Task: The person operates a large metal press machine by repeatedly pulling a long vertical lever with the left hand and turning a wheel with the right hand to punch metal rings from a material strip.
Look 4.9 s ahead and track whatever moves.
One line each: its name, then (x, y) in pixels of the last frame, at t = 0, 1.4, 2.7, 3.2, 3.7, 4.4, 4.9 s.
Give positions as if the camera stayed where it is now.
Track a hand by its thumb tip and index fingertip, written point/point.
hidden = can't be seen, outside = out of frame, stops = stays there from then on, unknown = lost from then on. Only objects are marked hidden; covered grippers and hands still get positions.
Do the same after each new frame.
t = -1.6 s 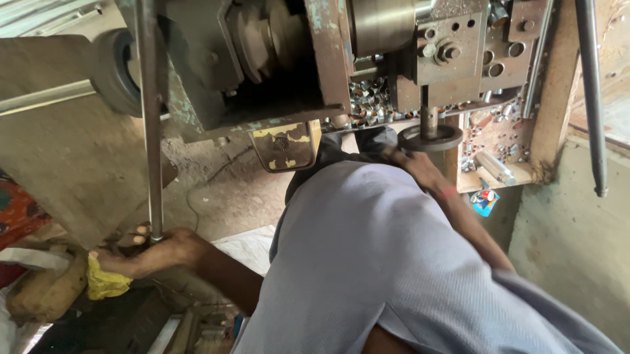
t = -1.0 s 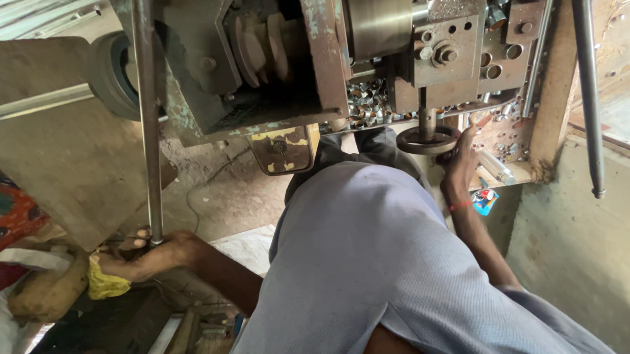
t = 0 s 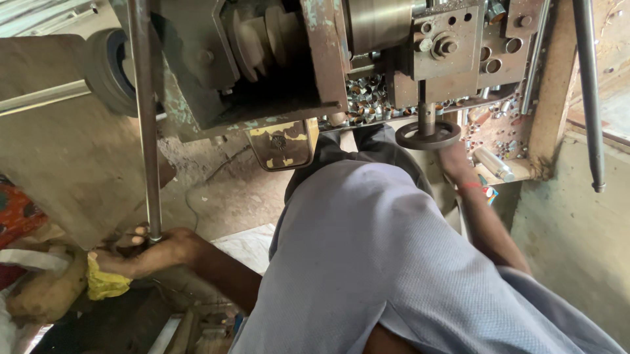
long steel lever: (148, 120) (150, 119) (161, 122) (149, 118) stops
left hand: (102, 263)/(96, 238) (109, 263)/(107, 236) (156, 228)/(116, 259) (107, 262)/(105, 236) (103, 266)/(105, 235) (111, 269)/(104, 237) (133, 241)/(108, 251)
right hand: (431, 133)/(428, 128) (485, 116)/(447, 132) (410, 135)/(396, 129) (428, 136)/(424, 128) (483, 116)/(446, 126) (415, 134)/(413, 131) (406, 151)/(396, 145)

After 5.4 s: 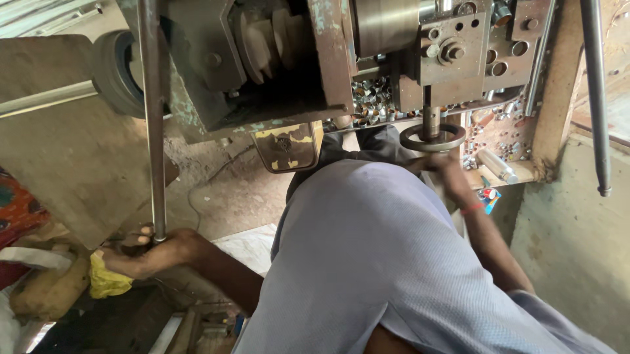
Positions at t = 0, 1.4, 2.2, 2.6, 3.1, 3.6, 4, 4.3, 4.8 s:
long steel lever: (155, 121) (156, 122) (155, 123) (155, 121) (155, 122) (156, 123) (156, 122) (167, 126) (155, 122)
left hand: (125, 247)/(109, 237) (113, 263)/(109, 237) (119, 252)/(103, 241) (109, 261)/(105, 235) (117, 255)/(108, 237) (114, 261)/(109, 236) (116, 264)/(108, 238) (151, 230)/(121, 251) (111, 263)/(111, 238)
right hand: (426, 148)/(416, 138) (408, 143)/(408, 150) (407, 148)/(393, 144) (411, 142)/(416, 132) (489, 118)/(449, 141) (451, 132)/(434, 147) (434, 150)/(421, 153) (413, 137)/(400, 133) (432, 140)/(426, 130)

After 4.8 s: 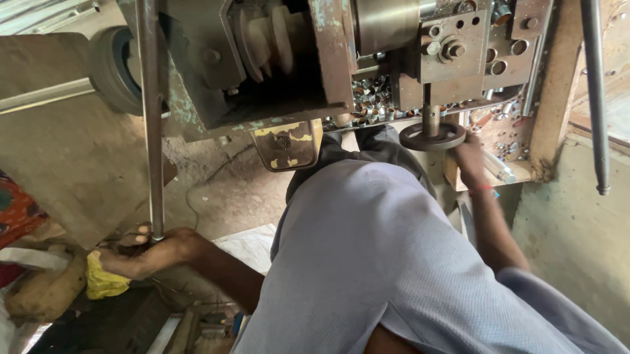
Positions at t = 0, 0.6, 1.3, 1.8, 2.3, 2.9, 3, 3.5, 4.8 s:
left hand: (107, 263)/(108, 238) (109, 263)/(108, 235) (133, 245)/(109, 247) (154, 237)/(121, 255) (120, 255)/(108, 238) (110, 264)/(104, 235) (109, 265)/(103, 235) (113, 259)/(106, 236) (106, 259)/(103, 236)
right hand: (431, 139)/(425, 129) (490, 115)/(448, 133) (405, 140)/(405, 137) (415, 139)/(408, 135) (437, 141)/(426, 136) (490, 118)/(451, 131) (487, 117)/(448, 137) (426, 135)/(415, 148) (416, 144)/(415, 140)

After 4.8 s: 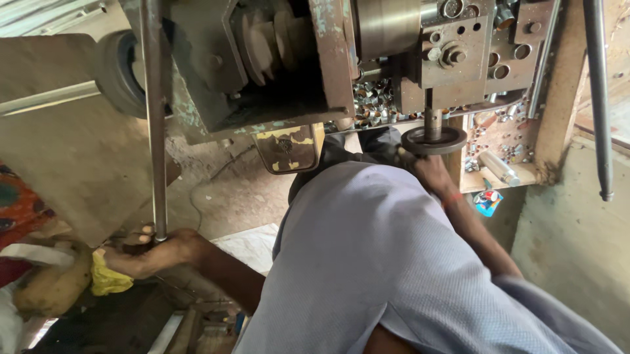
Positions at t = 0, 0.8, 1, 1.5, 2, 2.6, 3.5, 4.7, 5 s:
left hand: (111, 259)/(108, 236) (113, 258)/(111, 235) (120, 251)/(112, 235) (118, 255)/(107, 234) (125, 250)/(108, 235) (111, 261)/(108, 235) (113, 262)/(108, 235) (114, 255)/(112, 237) (108, 262)/(114, 236)
right hand: (418, 146)/(417, 142) (496, 117)/(450, 131) (457, 133)/(439, 136) (427, 159)/(420, 160) (409, 154)/(403, 147) (469, 132)/(441, 141) (408, 146)/(401, 147) (421, 147)/(419, 144) (473, 133)/(444, 137)

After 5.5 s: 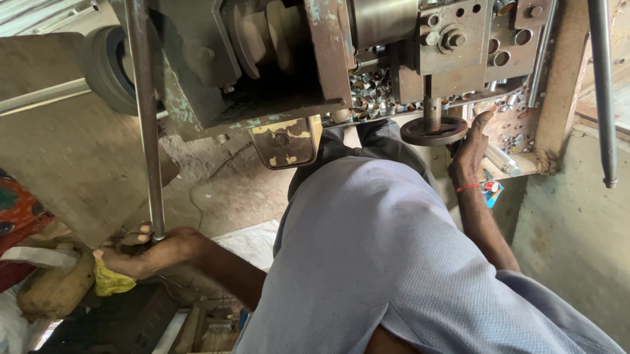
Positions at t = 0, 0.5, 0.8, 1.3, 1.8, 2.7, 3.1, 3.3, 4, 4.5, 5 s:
long steel lever: (149, 120) (148, 121) (150, 120) (151, 123) (151, 120) (152, 123) (155, 125) (166, 128) (152, 121) stops
left hand: (115, 258)/(103, 236) (115, 252)/(111, 234) (114, 261)/(111, 238) (113, 252)/(114, 235) (113, 263)/(116, 236) (116, 259)/(108, 237) (139, 241)/(112, 250) (162, 226)/(127, 257) (117, 261)/(117, 236) (112, 265)/(115, 240) (119, 253)/(118, 241)
right hand: (497, 106)/(453, 128) (423, 132)/(417, 129) (420, 149)/(410, 145) (421, 145)/(409, 141) (465, 122)/(440, 131) (401, 138)/(402, 138) (410, 146)/(409, 153) (421, 129)/(407, 122) (427, 134)/(422, 139) (491, 109)/(447, 125) (414, 134)/(407, 145)

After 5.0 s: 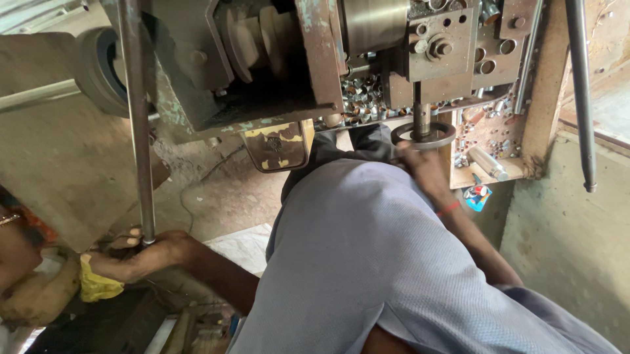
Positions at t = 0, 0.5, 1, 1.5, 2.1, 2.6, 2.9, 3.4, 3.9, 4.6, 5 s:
left hand: (106, 258)/(105, 246) (122, 248)/(108, 250) (96, 260)/(107, 241) (96, 265)/(102, 241) (104, 273)/(108, 242) (94, 262)/(110, 243) (121, 254)/(99, 252) (90, 262)/(101, 241) (94, 265)/(97, 239) (98, 265)/(96, 238) (93, 259)/(106, 238)
right hand: (404, 139)/(398, 150) (399, 150)/(397, 150) (419, 147)/(408, 140) (455, 128)/(428, 136) (484, 112)/(444, 136) (407, 137)/(407, 132) (397, 154)/(400, 152) (405, 149)/(398, 137) (442, 129)/(421, 144) (483, 118)/(444, 124) (398, 138)/(398, 139)

